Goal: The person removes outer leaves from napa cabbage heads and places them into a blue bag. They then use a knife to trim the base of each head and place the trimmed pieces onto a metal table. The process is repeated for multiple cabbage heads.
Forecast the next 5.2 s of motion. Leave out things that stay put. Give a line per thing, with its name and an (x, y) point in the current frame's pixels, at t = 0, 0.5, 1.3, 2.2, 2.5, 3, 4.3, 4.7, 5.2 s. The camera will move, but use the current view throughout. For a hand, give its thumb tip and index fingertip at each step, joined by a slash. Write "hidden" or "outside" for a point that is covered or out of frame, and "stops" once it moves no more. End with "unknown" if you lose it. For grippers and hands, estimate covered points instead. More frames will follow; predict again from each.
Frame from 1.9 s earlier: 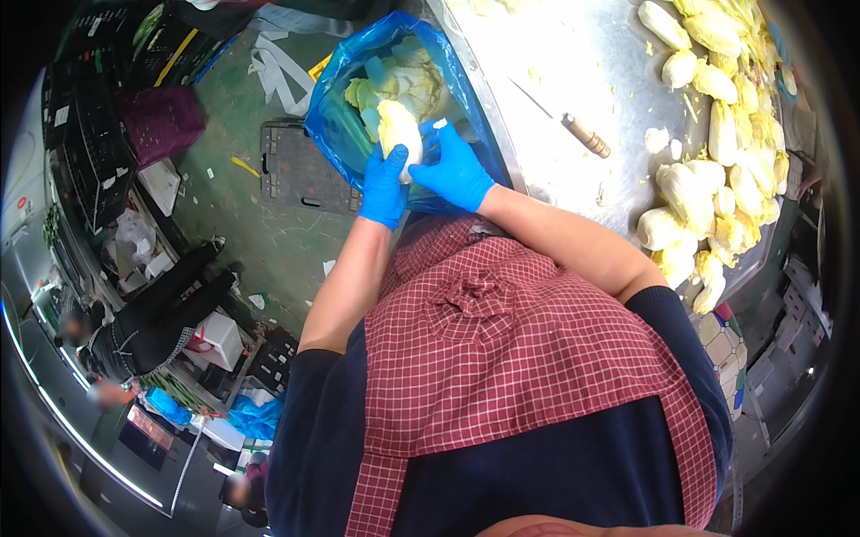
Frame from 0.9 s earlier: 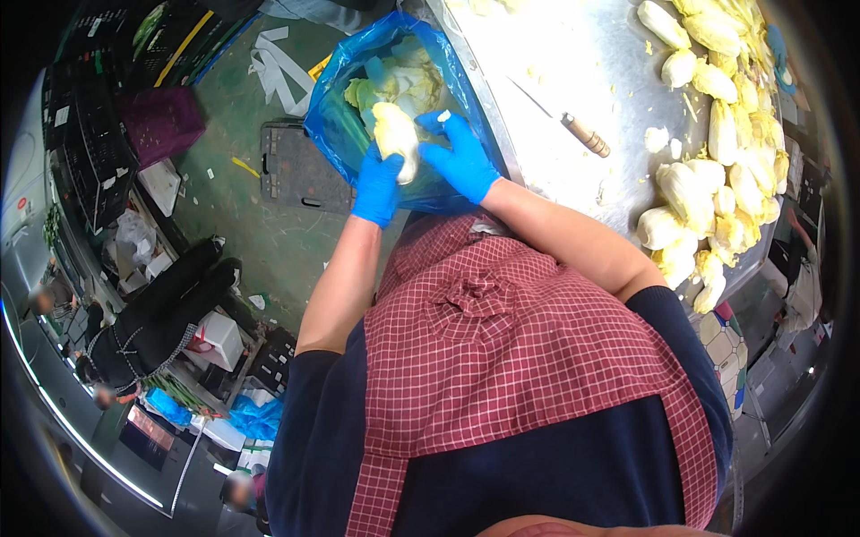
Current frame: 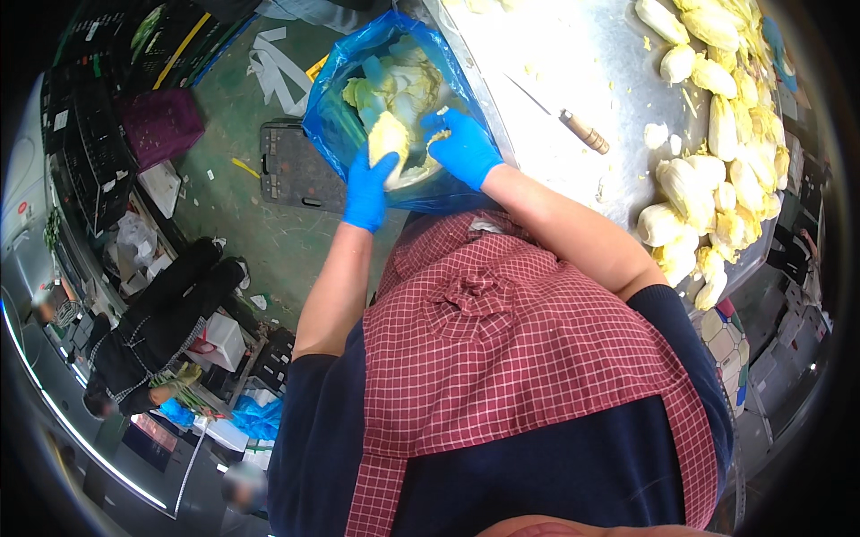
small napa cabbage head: (388, 144) (350, 127) (390, 78) hidden hidden hidden hidden hidden hidden
large napa cabbage head: (685, 193) (685, 193) (685, 193) (673, 174) (493, 111) (424, 155) (385, 177) (377, 181) (360, 175)
knife with wooden handle: (562, 117) (562, 117) (562, 117) (562, 117) (562, 117) (488, 141) (413, 172) (411, 164) (435, 168)
left hand: (397, 154)/(384, 134) (327, 122)/(355, 104) (401, 74)/(387, 62) (620, 91)/(624, 46) (498, 108)/(485, 80) (446, 171)/(411, 123) (406, 195)/(378, 154) (394, 197)/(368, 157) (380, 191)/(352, 148)
right hand: (436, 142)/(426, 123) (443, 137)/(433, 123) (435, 182)/(428, 175) (669, 189)/(697, 168) (568, 143)/(581, 98) (505, 175)/(503, 143) (417, 181)/(428, 172) (419, 167)/(430, 160) (431, 157)/(439, 164)

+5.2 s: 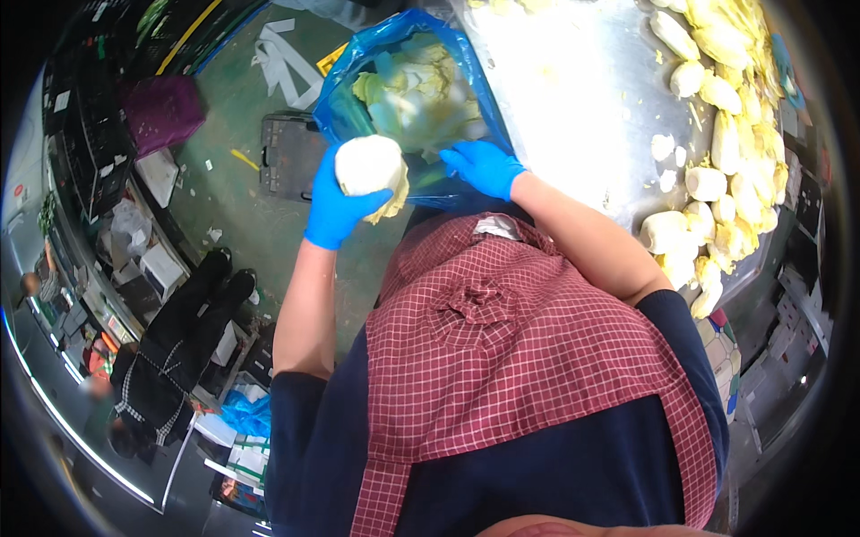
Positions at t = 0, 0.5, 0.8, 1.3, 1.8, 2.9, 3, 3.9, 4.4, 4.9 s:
large napa cabbage head: (371, 173) (439, 167) (426, 153) (428, 109) (392, 134) (400, 144) (400, 144) (411, 138) (405, 133) (401, 122)
knife with wooden handle: (445, 169) (605, 133) stops
left hand: (391, 190)/(364, 145) (441, 167)/(427, 126) (413, 130)/(415, 114) (391, 136)/(360, 110) (370, 129)/(387, 123) (393, 144)/(395, 132) (391, 145)/(394, 132) (407, 148)/(399, 131) (386, 136)/(390, 122) (402, 126)/(395, 119)
right hand: (441, 158)/(448, 165) (507, 165)/(519, 124) (424, 164)/(437, 120) (424, 125)/(458, 86) (414, 155)/(423, 119) (415, 153)/(423, 124) (416, 152)/(425, 123) (419, 159)/(416, 127) (431, 133)/(443, 107) (426, 138)/(442, 110)

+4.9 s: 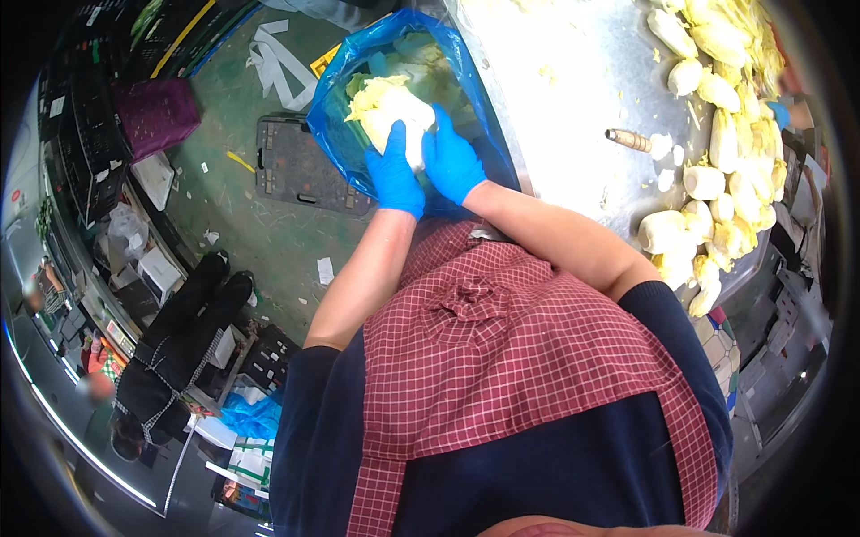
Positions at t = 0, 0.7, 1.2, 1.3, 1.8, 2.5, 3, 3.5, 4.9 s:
large napa cabbage head: (396, 121) (404, 127) (398, 124) (402, 126) (402, 132) (399, 128) (396, 131) (414, 127) (436, 131)
left hand: (397, 126)/(390, 119) (395, 126)/(398, 116) (371, 121)/(393, 108) (374, 122)/(397, 110) (413, 140)/(404, 120) (380, 127)/(398, 118) (371, 130)/(394, 119) (390, 121)/(404, 112) (401, 118)/(381, 101)
right hand: (422, 138)/(438, 109) (422, 132)/(431, 132) (425, 130)/(434, 113) (416, 141)/(427, 119) (421, 148)/(424, 119) (418, 149)/(423, 119) (432, 137)/(424, 115) (405, 160)/(417, 126) (429, 157)/(424, 130)

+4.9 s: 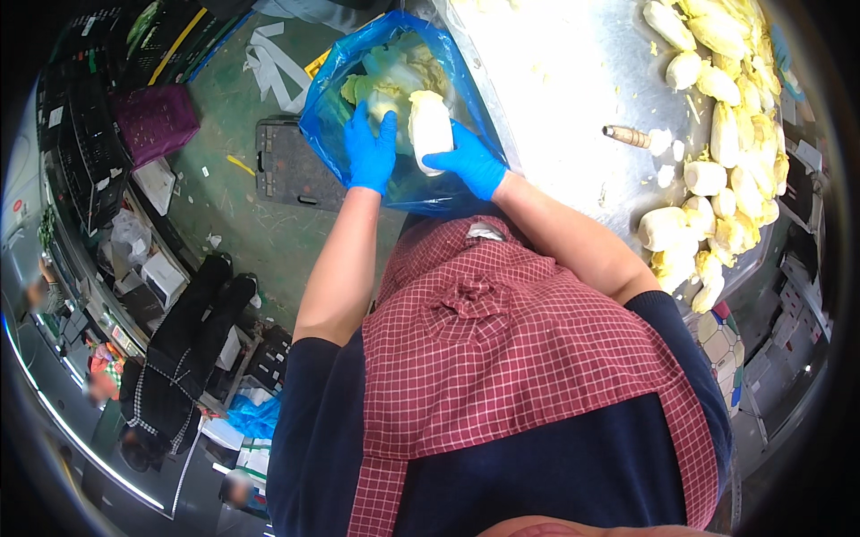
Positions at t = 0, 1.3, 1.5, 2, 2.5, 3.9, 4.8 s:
large napa cabbage head: (431, 132) (403, 142) (400, 146) (405, 163) (404, 164) (403, 134) (400, 141)
left hand: (397, 119)/(376, 102) (367, 132)/(398, 122) (366, 134)/(396, 124) (396, 149)/(404, 143) (395, 158)/(406, 146) (379, 126)/(397, 114) (376, 125)/(396, 121)
right hand: (424, 158)/(419, 131) (421, 158)/(421, 131) (425, 149)/(421, 133) (415, 141)/(416, 112) (429, 122)/(428, 103) (408, 159)/(423, 132) (419, 163)/(420, 143)

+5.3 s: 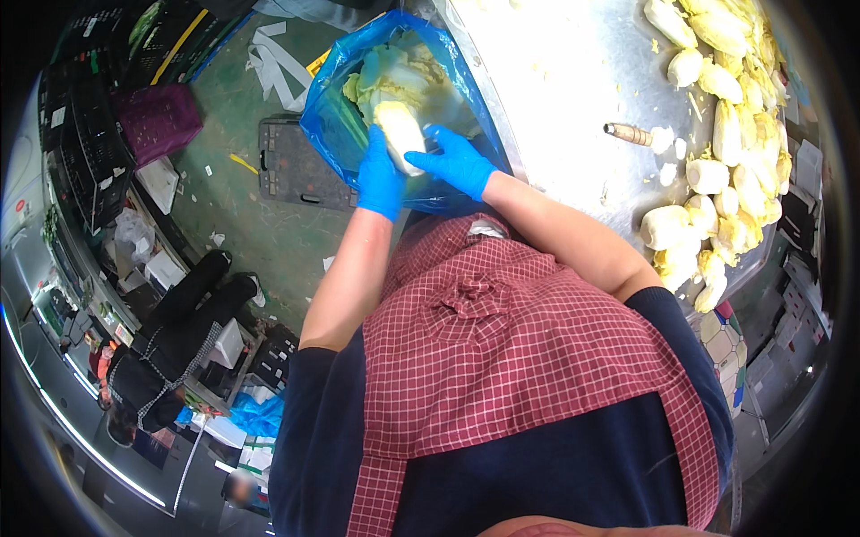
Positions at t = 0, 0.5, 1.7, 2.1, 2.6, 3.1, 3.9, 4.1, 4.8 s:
large napa cabbage head: (400, 137) (417, 132) (421, 133) (436, 115) (493, 88) outside outside hidden hidden
napa cabbage head: (707, 176) (707, 176) (707, 176) (707, 176) (707, 176) (707, 176) (711, 175) (699, 169) (439, 101)
left hand: (371, 126)/(392, 117) (389, 124)/(395, 119) (366, 107)/(379, 99) (344, 117)/(359, 108) (455, 98)/(449, 80) outside (645, 30)/outside (661, 139)/(683, 87) (419, 105)/(426, 93)
right hand: (415, 154)/(432, 124) (422, 149)/(416, 137) (420, 154)/(422, 129) (432, 129)/(423, 116) (479, 123)/(478, 90) (647, 127)/(658, 115) (694, 162)/(723, 184) (700, 193)/(710, 175) (462, 127)/(465, 99)

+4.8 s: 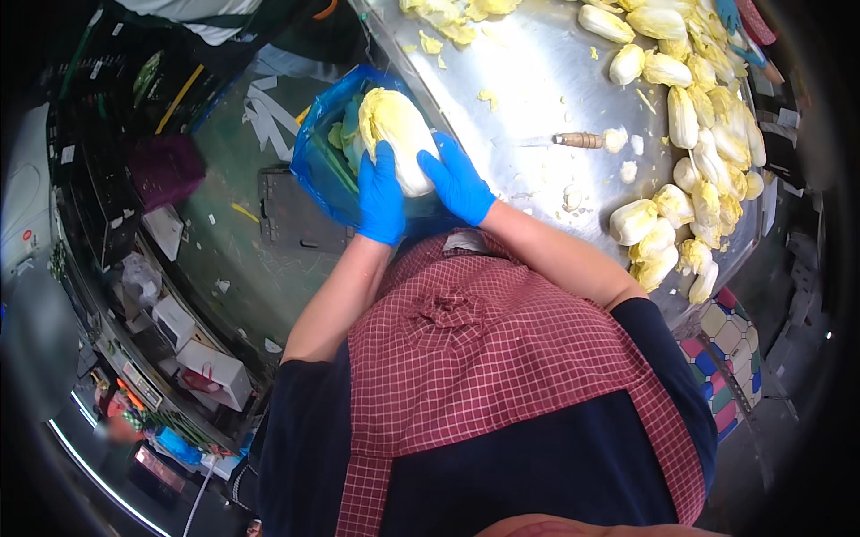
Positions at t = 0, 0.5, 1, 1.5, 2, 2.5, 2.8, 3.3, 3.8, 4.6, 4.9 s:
napa cabbage head: (399, 140) (393, 142) (365, 166) (372, 182) (369, 196) (357, 203) (359, 192) (378, 178) (398, 178) (380, 166) (386, 167)
knife with wooden handle: (552, 138) (552, 138) (554, 136) (399, 207) (390, 206) (400, 186) (410, 169) (513, 105) stops
left hand: (380, 145)/(390, 134) (386, 165)/(356, 139) (369, 160)/(363, 146) (394, 202)/(364, 167) (386, 216)/(364, 181) (375, 218)/(349, 183) (378, 202)/(352, 171) (390, 184)/(382, 156) (390, 161)/(384, 153) (371, 159)/(364, 152) (369, 162)/(368, 153)
right hand: (418, 158)/(423, 135) (414, 139)/(399, 148) (567, 141)/(570, 112) (409, 218)/(410, 204) (398, 215)/(405, 207) (409, 197)/(414, 196) (430, 179)/(432, 184) (389, 177)/(402, 155) (395, 170)/(408, 156) (395, 175)/(405, 162) (410, 167)/(416, 155)

